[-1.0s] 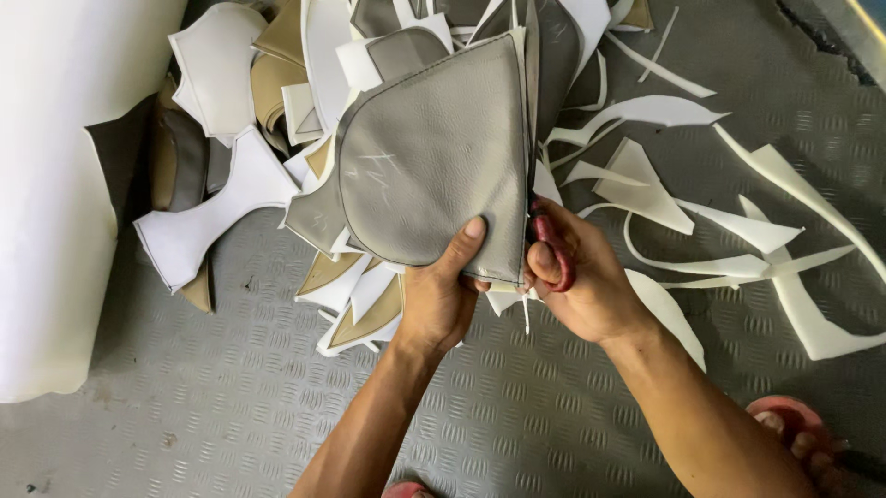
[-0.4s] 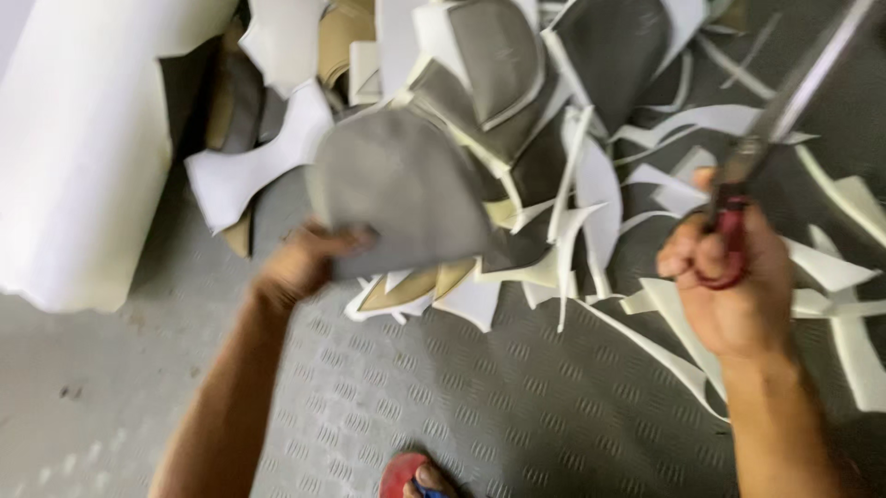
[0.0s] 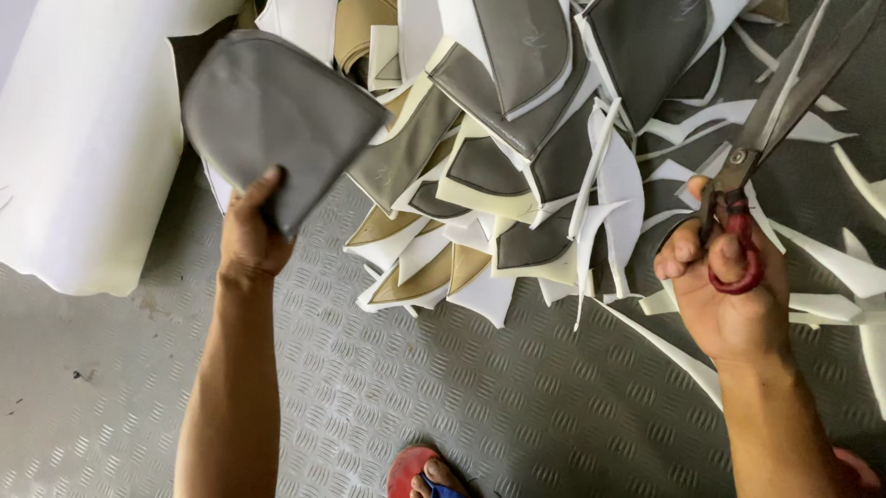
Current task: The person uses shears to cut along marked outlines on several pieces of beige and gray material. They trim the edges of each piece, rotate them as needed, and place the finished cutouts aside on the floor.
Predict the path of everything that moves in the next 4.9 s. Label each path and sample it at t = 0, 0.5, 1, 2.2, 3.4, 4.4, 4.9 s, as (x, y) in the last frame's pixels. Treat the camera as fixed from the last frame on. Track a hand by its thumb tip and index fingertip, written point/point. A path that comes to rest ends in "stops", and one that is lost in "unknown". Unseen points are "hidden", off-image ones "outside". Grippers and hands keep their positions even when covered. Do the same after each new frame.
red-handled shears: (739, 160) (715, 194) (648, 233) (639, 263) (623, 267) (624, 265) (618, 270)
trimmed gray leather piece: (281, 122) (305, 142) (332, 140) stops
gray leather piece with white foam backing: (523, 48) (523, 48) (535, 32) (666, 45) (720, 22) (718, 31) (748, 9)
left hand: (272, 172)/(274, 146) (321, 168)/(288, 158) (548, 55)/(477, 51) (598, 127)/(598, 114) (590, 142)/(575, 98) (572, 162)/(565, 114) (546, 159)/(541, 111)
right hand: (735, 246)/(700, 201) (657, 264)/(672, 209) (597, 311)/(616, 247) (699, 397)/(590, 293) (627, 400)/(584, 304) (648, 387)/(587, 303) (647, 379)/(591, 314)

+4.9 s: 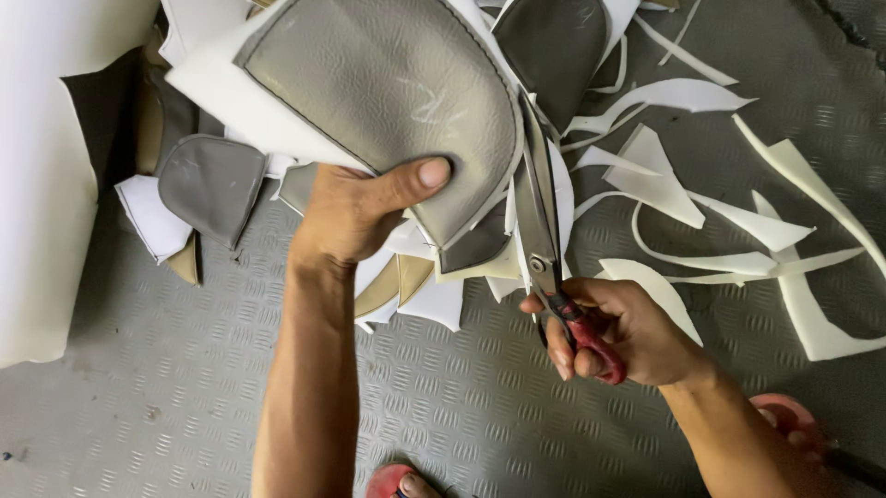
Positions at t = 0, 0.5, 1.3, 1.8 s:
gray leather piece with white foam backing: (395, 97) (405, 130) (423, 146) (417, 158)
left hand: (437, 172)/(430, 119) (443, 206)/(437, 151) (432, 193)/(427, 147) (421, 207)/(422, 149)

